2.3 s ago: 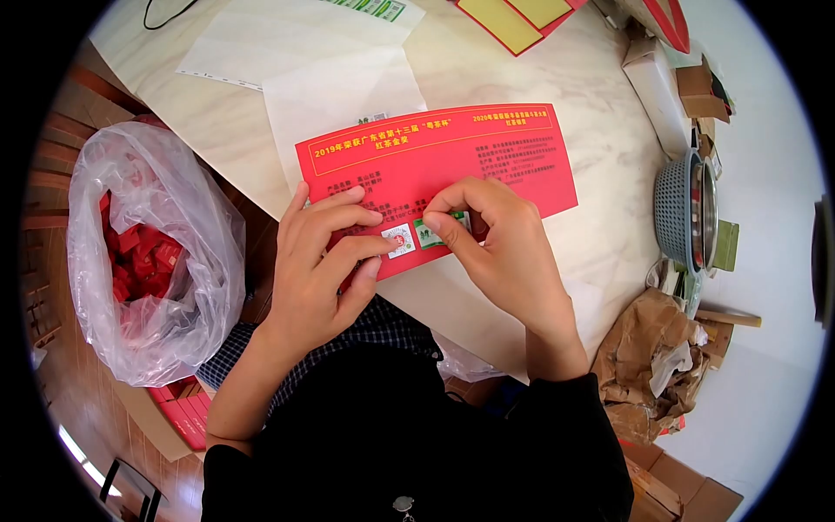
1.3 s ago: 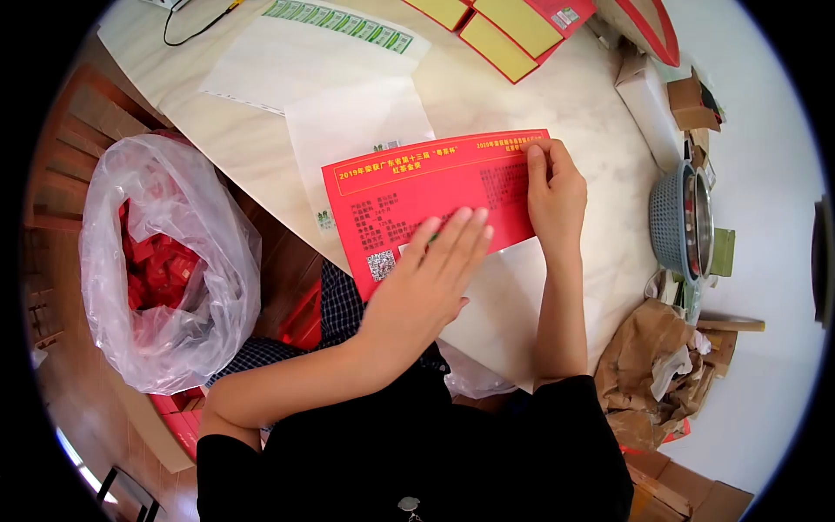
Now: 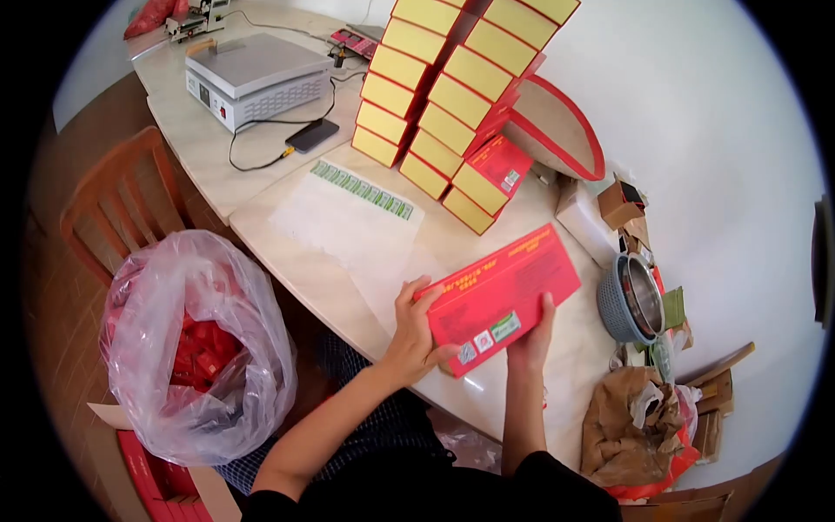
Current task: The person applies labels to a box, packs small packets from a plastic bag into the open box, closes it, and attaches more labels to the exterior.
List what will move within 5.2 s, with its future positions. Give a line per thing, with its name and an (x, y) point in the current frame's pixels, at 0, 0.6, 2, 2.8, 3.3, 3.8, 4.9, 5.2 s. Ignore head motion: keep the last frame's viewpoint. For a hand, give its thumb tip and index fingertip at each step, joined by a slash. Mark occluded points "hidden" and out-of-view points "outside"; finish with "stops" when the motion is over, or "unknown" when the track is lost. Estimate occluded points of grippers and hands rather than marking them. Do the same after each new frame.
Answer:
red gift box with labels: (502, 298) (545, 293) (505, 165) stops
red gift box with hinged lid and gold interior: hidden hidden (135, 491) (147, 465) (150, 466) (144, 459) (319, 373) (484, 348)
green and white label: (505, 326) (565, 311) hidden hidden hidden hidden hidden hidden
white sheet of QR stickers: (389, 277) (400, 274) (375, 244) stops
left hand: (461, 351)/(432, 286) (405, 320)/(400, 288) (200, 478)/(189, 472) (155, 464)/(142, 463) (160, 455)/(138, 455) (157, 470)/(143, 471) (295, 421)/(271, 383) (367, 350)/(343, 294)
right hand: (553, 295)/(536, 281) (586, 289)/(572, 277) unknown

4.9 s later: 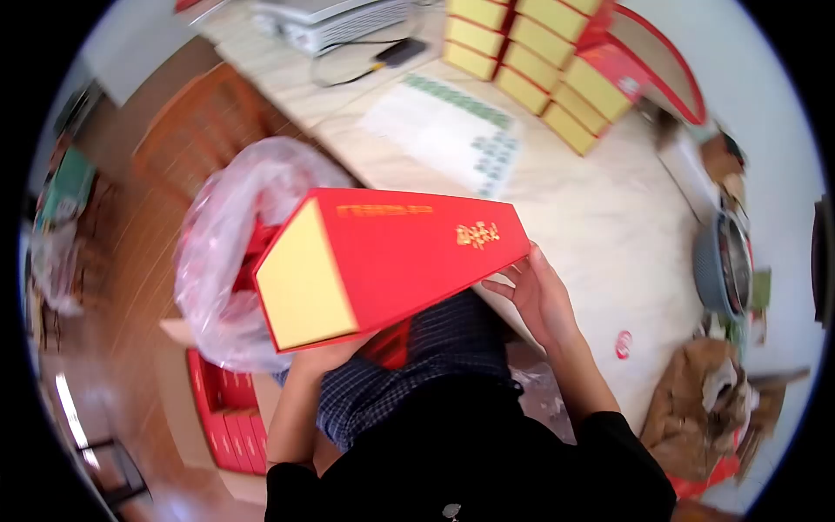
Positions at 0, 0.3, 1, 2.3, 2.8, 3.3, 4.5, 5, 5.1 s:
red gift box with hinged lid and gold interior: (391, 261) (557, 249) (555, 253) (540, 209) stops
bunch of red tea packets: hidden hidden hidden hidden hidden hidden (292, 267) (303, 292) (305, 296)
left hand: (361, 326)/(343, 284) (451, 241)/(431, 184) (487, 201)/(478, 184) (362, 221)/(371, 212) (289, 346)/(293, 341) (289, 366)/(291, 361) (274, 339)/(273, 330) (323, 317)/(290, 291) (315, 322)/(289, 298)
right hand: (534, 242)/(502, 233) (622, 269)/(633, 251) (628, 264)/(634, 258) (522, 260)/(515, 252) (258, 265)/(249, 239) (190, 228)/(196, 203) (281, 269)/(276, 247) (298, 251)/(286, 255) (293, 259)/(285, 257)

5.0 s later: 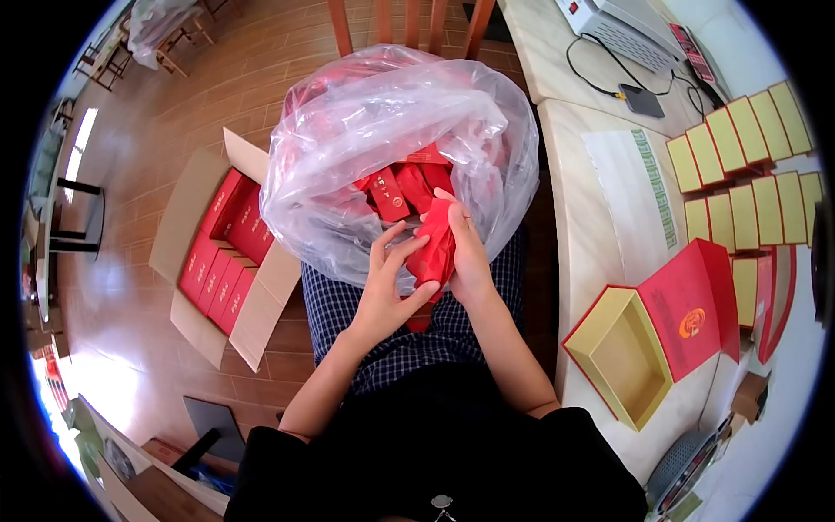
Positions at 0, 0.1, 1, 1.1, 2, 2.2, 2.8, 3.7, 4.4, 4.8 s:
bunch of red tea packets: (433, 245) (431, 251) (332, 234) (328, 242) (350, 261) (343, 257) (355, 257) (674, 329) (635, 360) (628, 361)
left hand: (436, 287)/(425, 237) (422, 283)/(414, 239) (318, 214)/(345, 213) (311, 216)/(341, 220) (346, 240)/(348, 233) (344, 236)/(337, 228) (360, 240)/(344, 227) (677, 353)/(694, 266) (647, 332)/(640, 317) (644, 332)/(641, 319)
right hand: (460, 205)/(437, 192) (450, 209)/(437, 194) (410, 241)/(384, 254) (435, 224)/(410, 224) (421, 195)/(426, 184) (400, 215)/(401, 200) (430, 202)/(445, 171) (691, 333)/(705, 292) (651, 339)/(648, 321) (640, 338)/(639, 322)

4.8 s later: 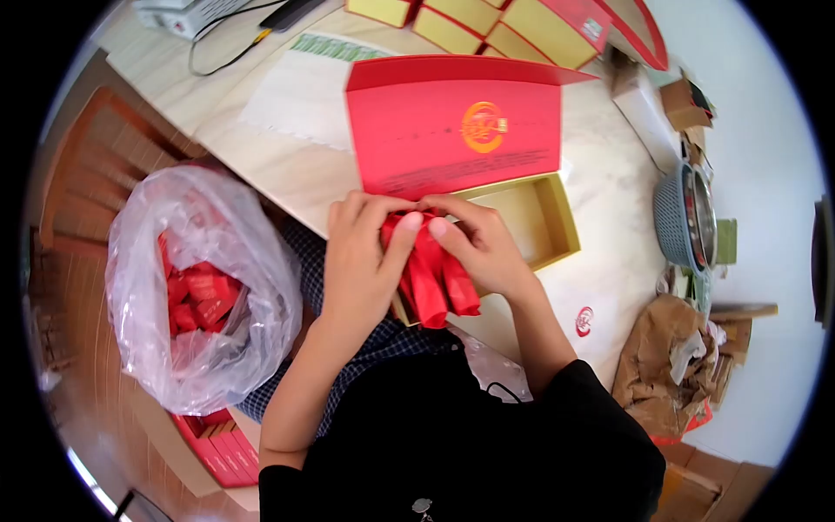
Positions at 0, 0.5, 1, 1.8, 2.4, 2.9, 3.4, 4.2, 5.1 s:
bunch of red tea packets: (431, 268) (421, 267) (415, 249) (417, 233) stops
bunch of red tea packets: hidden hidden hidden hidden hidden (202, 366) (197, 381) (207, 384) (211, 370)
left hand: (416, 222)/(407, 209) (408, 218)/(395, 183) (429, 283)/(368, 221) (326, 285)/(313, 250) (229, 386)/(226, 376) (223, 355)/(202, 343) (210, 365)/(190, 368) (205, 374)/(200, 364) (215, 359)/(203, 359)
right hand: (431, 224)/(424, 203) (418, 226)/(435, 217) (424, 208)/(437, 209) (359, 195)/(378, 181) (198, 309)/(191, 297) (210, 323)/(190, 294) (202, 319)/(203, 310) (216, 315)/(205, 302) (210, 297)/(193, 277)

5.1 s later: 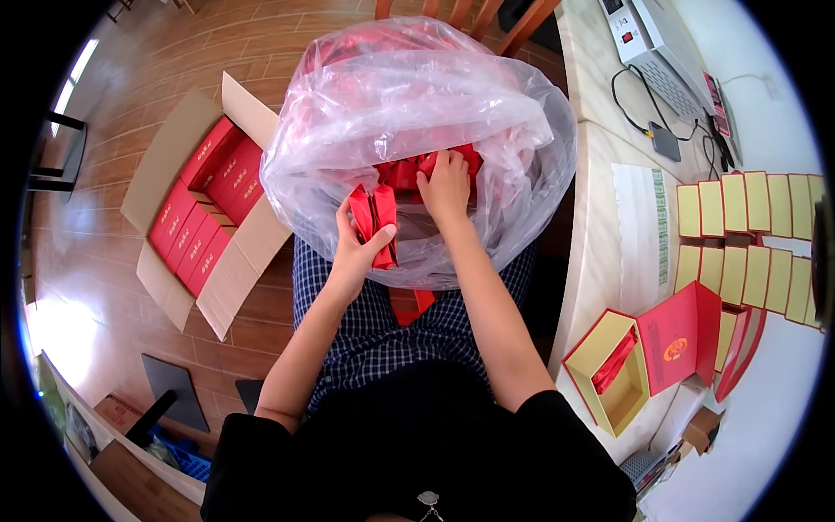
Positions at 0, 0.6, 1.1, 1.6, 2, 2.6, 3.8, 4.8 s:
bunch of red tea packets: (374, 224) (407, 215) (632, 357) (653, 396) (643, 394) (631, 380) (620, 378) (620, 378)
left hand: (392, 225)/(357, 196) (421, 215)/(387, 186) (614, 374)/(634, 288) (650, 395)/(662, 355) (650, 376)/(649, 352) (648, 353)/(661, 327) (415, 231)/(419, 214) (362, 152)/(387, 142)
right hand: (422, 176)/(435, 149) (453, 219)/(454, 218) (640, 352)/(656, 312) (663, 392)/(661, 370) (650, 381)/(651, 366) (642, 372)/(641, 371) (435, 175)/(440, 156) (483, 126)/(512, 116)

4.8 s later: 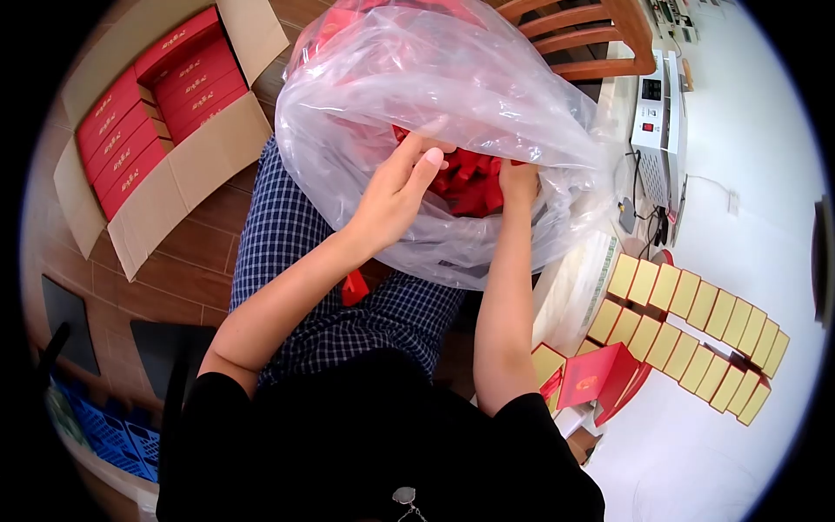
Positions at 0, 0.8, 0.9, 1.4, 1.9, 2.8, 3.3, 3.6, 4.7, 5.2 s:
bunch of red tea packets: hidden hidden hidden hidden (412, 191) (408, 204) (350, 205) (402, 218) (374, 225) (369, 223)
left hand: (434, 148)/(450, 143) (407, 145)/(422, 136) (410, 141)/(422, 132) (443, 118)/(437, 100) (398, 163)/(400, 129) (424, 226)/(409, 167) (376, 197)/(357, 158) (411, 202)/(391, 172) (399, 225)/(377, 190) (390, 214)/(380, 196)
right hand: (501, 145)/(525, 145) (484, 154)/(493, 147) (465, 163)/(473, 152) (401, 162)/(436, 138) (419, 157)/(442, 147) (427, 215)/(429, 185) (442, 192)/(445, 180) (432, 195)/(419, 180) (430, 202)/(445, 174) (433, 232)/(450, 222)

